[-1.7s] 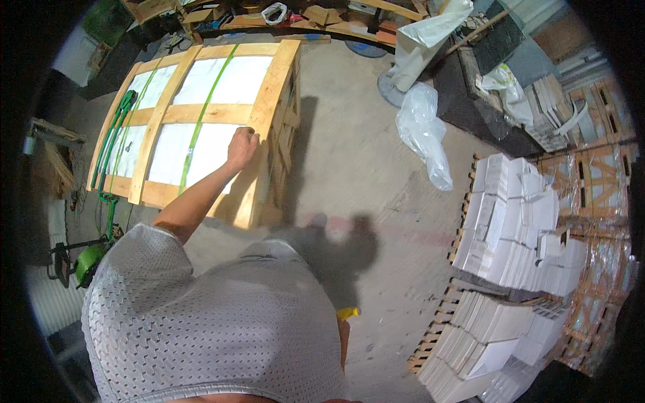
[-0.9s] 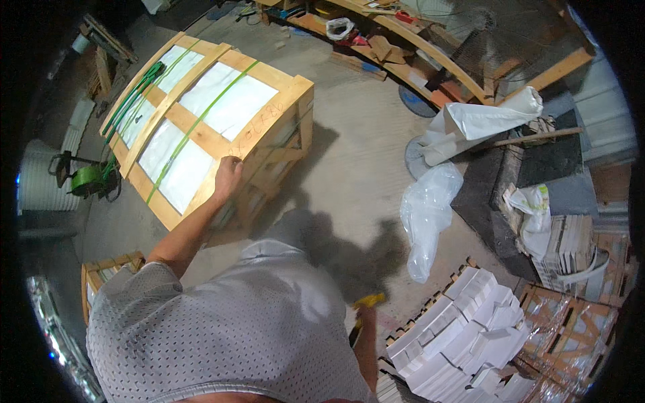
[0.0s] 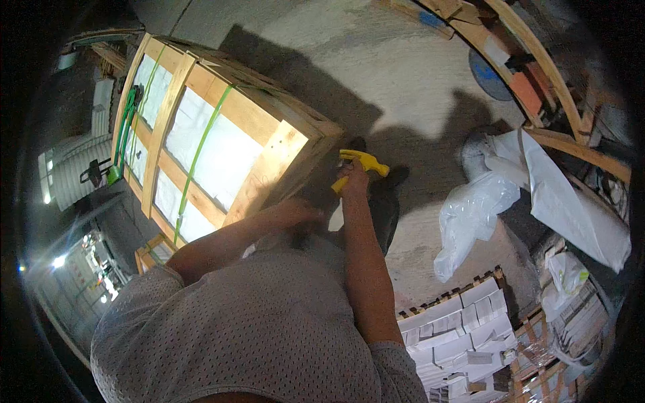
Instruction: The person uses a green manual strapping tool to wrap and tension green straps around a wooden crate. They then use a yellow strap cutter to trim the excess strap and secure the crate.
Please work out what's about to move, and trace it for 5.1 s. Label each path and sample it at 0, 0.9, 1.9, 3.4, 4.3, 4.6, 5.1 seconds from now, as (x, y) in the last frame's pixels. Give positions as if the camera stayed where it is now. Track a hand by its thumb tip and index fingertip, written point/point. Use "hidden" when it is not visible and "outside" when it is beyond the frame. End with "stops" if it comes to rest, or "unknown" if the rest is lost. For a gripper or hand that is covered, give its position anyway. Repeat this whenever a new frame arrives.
yellow claw hammer with black grip: (342, 182) (326, 168) (337, 152) (336, 159) (324, 172) (325, 169) (347, 163)
left hand: (322, 215)/(314, 225) (310, 187)/(302, 202) (338, 183)/(339, 197) (328, 192)/(321, 206) (304, 192)/(289, 202) (303, 193)/(286, 204) (322, 188)/(309, 201)
right hand: (356, 159)/(351, 162) (335, 148)/(329, 151) (330, 135)/(332, 140) (339, 140)/(337, 143) (335, 152)/(331, 156) (334, 151)/(332, 154) (355, 142)/(352, 147)

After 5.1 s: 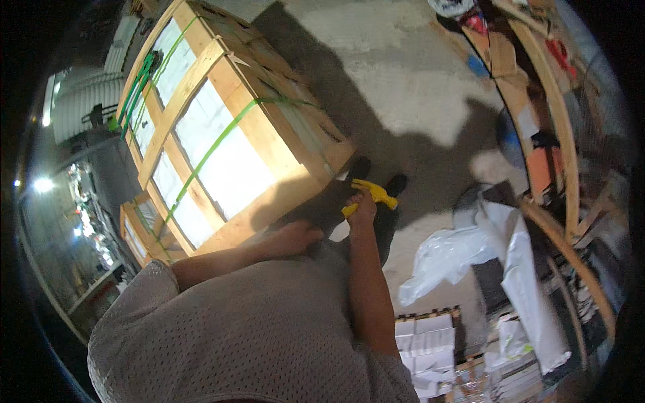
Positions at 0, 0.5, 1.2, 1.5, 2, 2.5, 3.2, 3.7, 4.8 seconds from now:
yellow claw hammer with black grip: (350, 210) (406, 182) (378, 22) outside outside outside outside outside outside
left hand: (322, 234)/(306, 236) (385, 221)/(369, 216) (343, 29)/(349, 53) outside/(317, 14) outside outside outside outside outside
right hand: (363, 186)/(359, 189) (414, 156)/(412, 163) (386, 15)/(393, 22) outside outside outside (213, 4)/(215, 3) (216, 4)/(216, 2) outside

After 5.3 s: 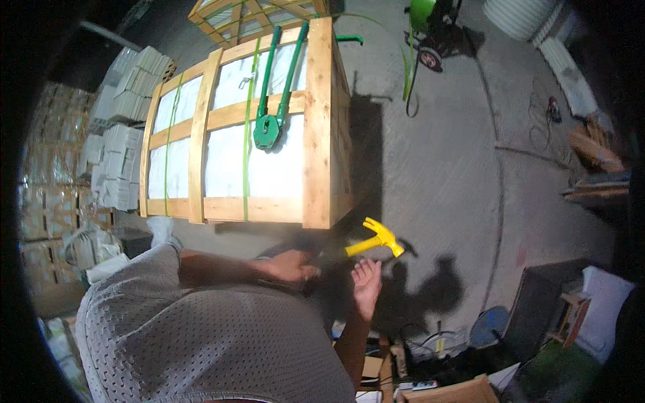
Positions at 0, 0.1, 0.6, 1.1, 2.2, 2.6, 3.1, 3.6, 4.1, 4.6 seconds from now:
yellow claw hammer with black grip: (356, 249) (355, 235) (257, 217) (244, 270) (148, 214) (133, 206) (126, 209) (145, 201) (140, 189) (136, 176)
left hand: (320, 271)/(311, 269) (319, 262)/(312, 263) (266, 251)/(265, 258) (249, 294)/(253, 285) (150, 261)/(156, 263) (140, 256)/(143, 259) (119, 228)/(121, 230) (117, 179)/(120, 182) (127, 141)/(129, 141) (139, 96)/(139, 98)
right hand: (380, 265)/(368, 261) (382, 278)/(374, 273) (387, 298)/(382, 295) (299, 270)/(299, 257) (171, 205)/(174, 205) (153, 199)/(155, 199) (140, 202)/(142, 207) (154, 206)/(153, 212) (157, 184)/(156, 189) (141, 175)/(140, 179)

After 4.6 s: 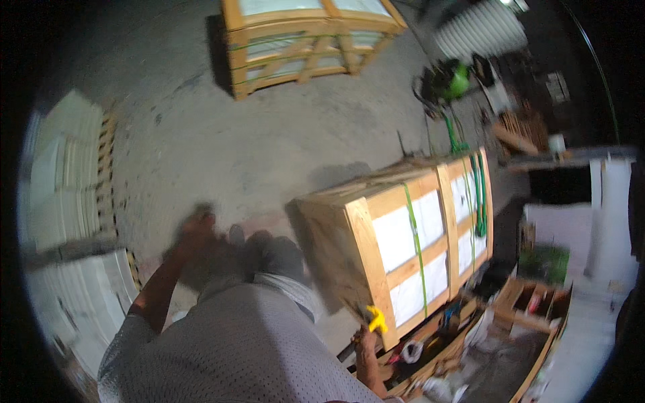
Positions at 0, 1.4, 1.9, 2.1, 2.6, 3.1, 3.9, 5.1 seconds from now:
yellow claw hammer with black grip: (365, 332) (360, 261) (372, 260) stops
left hand: (216, 220)/(213, 223) (351, 75)/(342, 75) (401, 82)/(394, 82) (408, 87)/(402, 86) (440, 84)/(434, 83) (453, 98)/(448, 96) (453, 145)/(454, 148) (454, 145)/(457, 148)
right hand: (362, 326)/(362, 330) (346, 251)/(330, 256) (348, 236)/(340, 244) (369, 206)/(365, 211) (402, 124)/(396, 124) (422, 119)/(418, 118) (443, 129)/(443, 129) (458, 134)/(455, 130)

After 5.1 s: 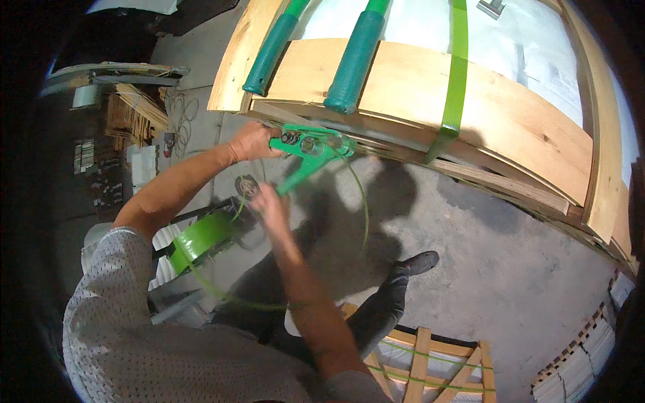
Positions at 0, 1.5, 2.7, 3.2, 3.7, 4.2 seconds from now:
small metal strap seal: (489, 9) (489, 9) (489, 9) (489, 13) (507, 30) (409, 217)
left hand: (282, 149)/(277, 138) (289, 150)/(280, 141) (260, 34)/(241, 23) (273, 36)/(252, 29) (273, 37)/(250, 27) (272, 34)/(255, 29)
right hand: (266, 180)/(270, 195) (366, 212)/(364, 204) (448, 190)/(448, 191) (491, 21)/(492, 13) (506, 35)/(510, 37) (417, 214)/(419, 202)

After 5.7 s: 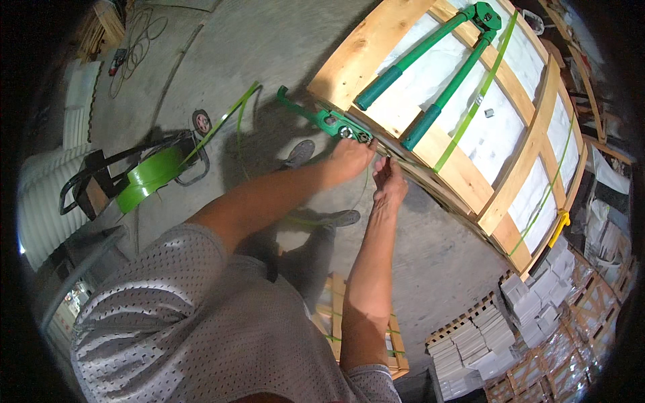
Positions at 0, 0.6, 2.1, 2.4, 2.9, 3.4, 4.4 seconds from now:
green long-handled strap sealer: (438, 71) (438, 71) (454, 68) (454, 87) (460, 200) (408, 273) (433, 334)
green plastic strap: (375, 147) (374, 145) hidden hidden hidden hidden (381, 161)
left hand: (365, 154)/(372, 140) (367, 155)/(371, 148) (290, 217)/(289, 213) (289, 184)/(288, 183) (417, 218)/(407, 216) (253, 225)/(239, 225) (378, 281)/(377, 272)
right hand: (395, 160)/(388, 160) (386, 155)/(382, 151) (470, 67)/(468, 78) (481, 94)/(477, 112) (440, 256)/(438, 267) (435, 316)/(439, 318) (446, 365)/(440, 368)

